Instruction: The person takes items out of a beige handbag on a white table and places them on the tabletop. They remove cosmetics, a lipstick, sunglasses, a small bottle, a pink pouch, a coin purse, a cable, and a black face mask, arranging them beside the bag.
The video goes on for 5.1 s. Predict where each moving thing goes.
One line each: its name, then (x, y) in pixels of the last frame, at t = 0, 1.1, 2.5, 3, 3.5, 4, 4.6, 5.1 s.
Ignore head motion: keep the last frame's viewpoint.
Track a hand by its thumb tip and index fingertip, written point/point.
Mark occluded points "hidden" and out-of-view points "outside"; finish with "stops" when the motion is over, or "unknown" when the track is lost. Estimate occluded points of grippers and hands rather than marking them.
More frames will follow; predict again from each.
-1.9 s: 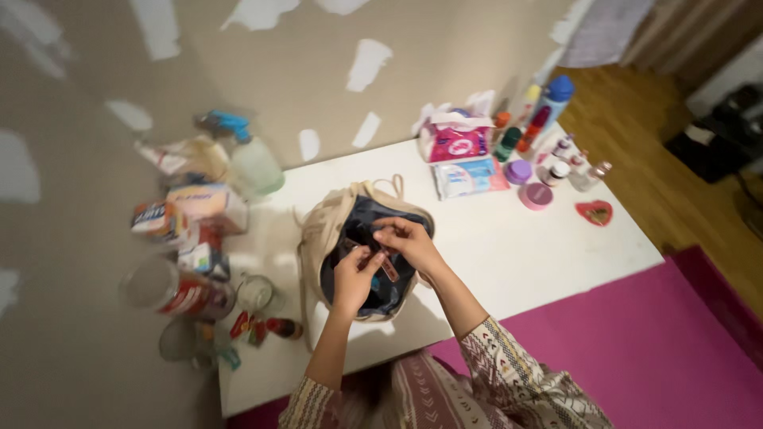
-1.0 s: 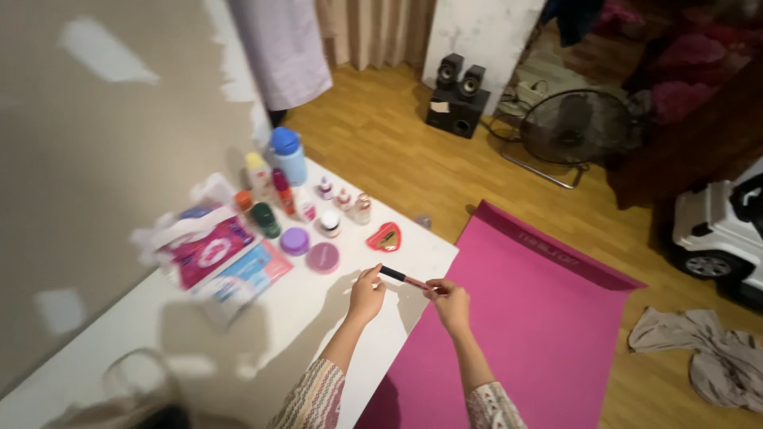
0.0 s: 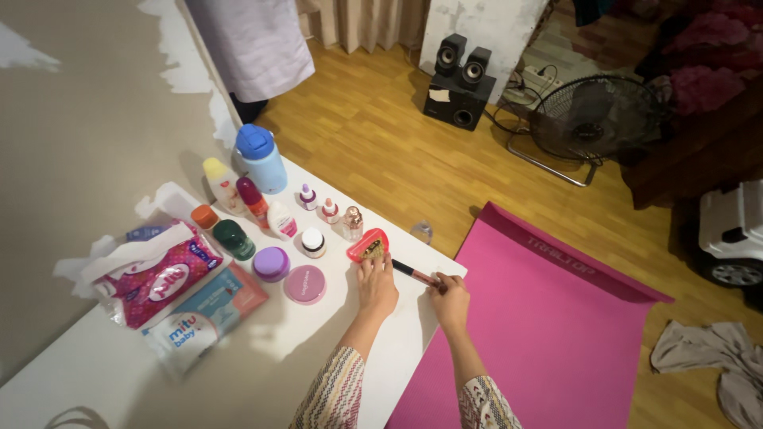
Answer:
beige handbag: (74, 419) (74, 419) (74, 419) (74, 419) outside outside outside outside
lip gloss with black cap: (415, 274) (399, 274) (353, 266) (355, 259) stops
slim clear tube with white cap: hidden hidden hidden hidden hidden hidden outside (280, 380)
left hand: (387, 280)/(386, 254) (362, 312)/(357, 292) (352, 285)/(337, 258) (246, 417)/(254, 384) outside outside outside (275, 381)/(242, 350)
right hand: (431, 287)/(438, 273) (415, 289)/(416, 283) (366, 287)/(378, 270) (322, 361)/(307, 356) outside outside outside (304, 410)/(315, 393)

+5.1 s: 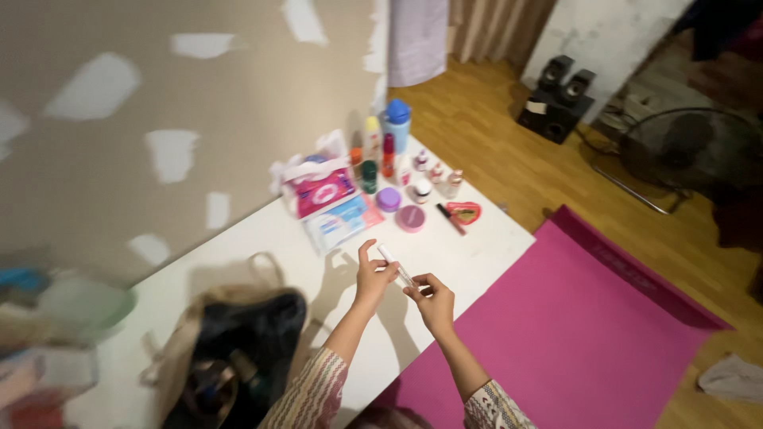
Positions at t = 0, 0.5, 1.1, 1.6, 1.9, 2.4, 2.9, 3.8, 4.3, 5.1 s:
beige handbag: (236, 352) (236, 352) (236, 352) (236, 352) (236, 352) (252, 344) (262, 323) (240, 329) stops
slim clear tube with white cap: (397, 267) (455, 232) (452, 227) (446, 221) stops
dark red lip gloss with rose-gold cap: hidden hidden hidden hidden hidden hidden hidden (162, 366) (263, 317) (449, 246)
left hand: (394, 266)/(375, 244) (437, 238)/(441, 217) (425, 231)/(436, 210) (432, 237)/(433, 214) (396, 276)/(388, 256) (246, 368)/(246, 359) (200, 412)/(176, 394) (165, 400)/(192, 373) (278, 343)/(264, 333) (441, 257)/(435, 243)
right hand: (408, 291)/(415, 285) (469, 251)/(470, 244) (464, 242)/(465, 240) (461, 248)/(465, 242) (436, 269)/(433, 262) (311, 317)/(303, 318) (215, 381)/(214, 368) (146, 335)/(127, 332) (265, 283)/(259, 281) (454, 258)/(456, 251)

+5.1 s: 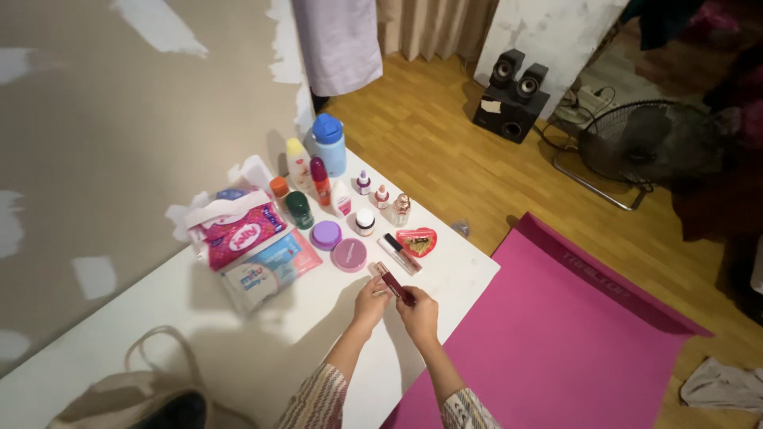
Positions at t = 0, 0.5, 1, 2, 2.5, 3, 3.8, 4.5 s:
beige handbag: (137, 403) (137, 403) (137, 403) (172, 413) (174, 404) (176, 403) (147, 427) (147, 427)
dark red lip gloss with rose-gold cap: (395, 284) (393, 263) (394, 253) stops
pink lip gloss with metallic cap: hidden hidden hidden hidden hidden outside (161, 396) (393, 274)
left hand: (388, 294)/(381, 277) (391, 282)/(387, 262) (361, 285)/(369, 277) outside outside outside outside/(178, 406) (398, 296)/(398, 278)
right hand: (400, 298)/(403, 289) (401, 280)/(406, 267) (401, 282)/(395, 279) outside outside outside outside/(154, 426) (403, 287)/(406, 280)

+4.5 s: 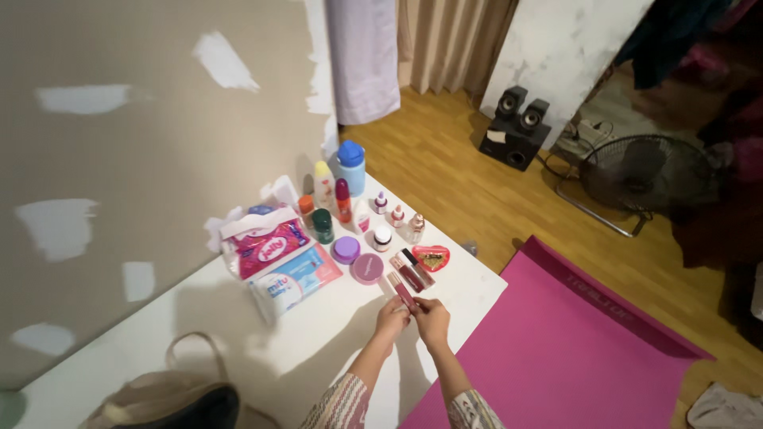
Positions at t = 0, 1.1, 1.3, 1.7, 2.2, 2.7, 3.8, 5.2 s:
beige handbag: (167, 403) (167, 403) (167, 403) (167, 403) outside (188, 418) outside outside
mauve lip cream with white cap: hidden hidden hidden hidden hidden hidden outside (403, 293)
left hand: (407, 312)/(406, 295) (416, 305)/(414, 288) (410, 311)/(404, 296) (288, 378)/(305, 354) outside outside outside (401, 306)/(388, 285)
right hand: (412, 304)/(415, 297) (417, 300)/(419, 275) (419, 297)/(426, 277) (375, 336)/(366, 324) outside outside outside (414, 311)/(416, 297)

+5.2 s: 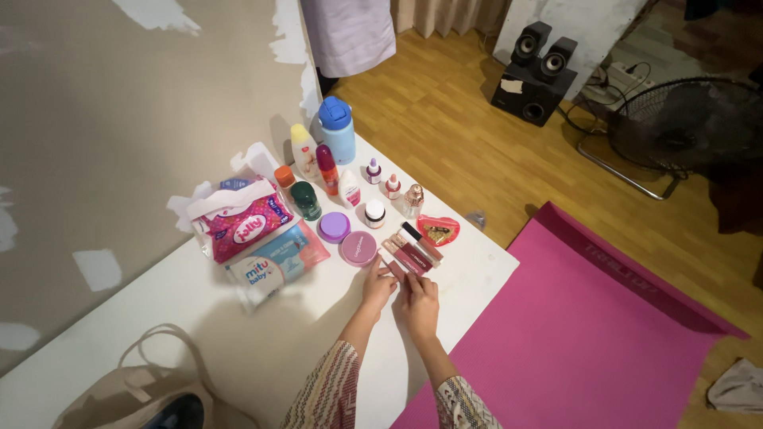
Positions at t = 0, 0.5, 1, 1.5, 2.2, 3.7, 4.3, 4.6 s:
beige handbag: (143, 403) (143, 403) (143, 403) (155, 416) (161, 407) outside stops
small beige makeup tube: hidden hidden hidden hidden hidden outside (373, 312) (386, 291)
left hand: (393, 280)/(379, 256) (391, 284)/(380, 263) (327, 349)/(335, 331) outside outside (207, 385)/(203, 350) (372, 286)/(368, 276) (376, 280)/(373, 271)
right hand: (406, 289)/(408, 274) (413, 291)/(408, 272) (366, 331)/(360, 322) outside outside (251, 415)/(246, 382) (397, 305)/(401, 299) (400, 299)/(403, 293)

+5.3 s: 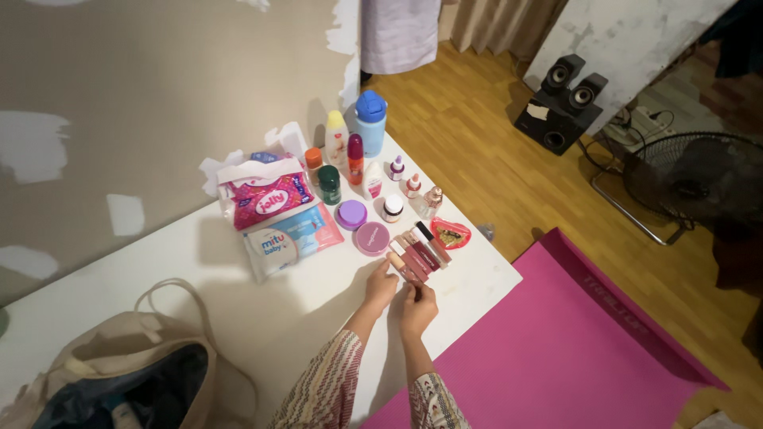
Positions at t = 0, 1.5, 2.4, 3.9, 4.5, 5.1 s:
beige handbag: (125, 379) (158, 371) (139, 361) stops
small beige makeup tube: (404, 271) outside outside (432, 253) (426, 240) (430, 250)
teal and beige cosmetic tube: (125, 416) (125, 416) (144, 428) (350, 274) (369, 210) (397, 194)
left hand: (394, 279)/(389, 260) outside outside (340, 268)/(344, 267) (365, 207)/(363, 208) (400, 187)/(394, 184)
right hand: (413, 285)/(414, 281) outside/(176, 414) (144, 420)/(139, 416) (430, 261)/(435, 246) (423, 237)/(427, 233) (457, 228)/(462, 218)

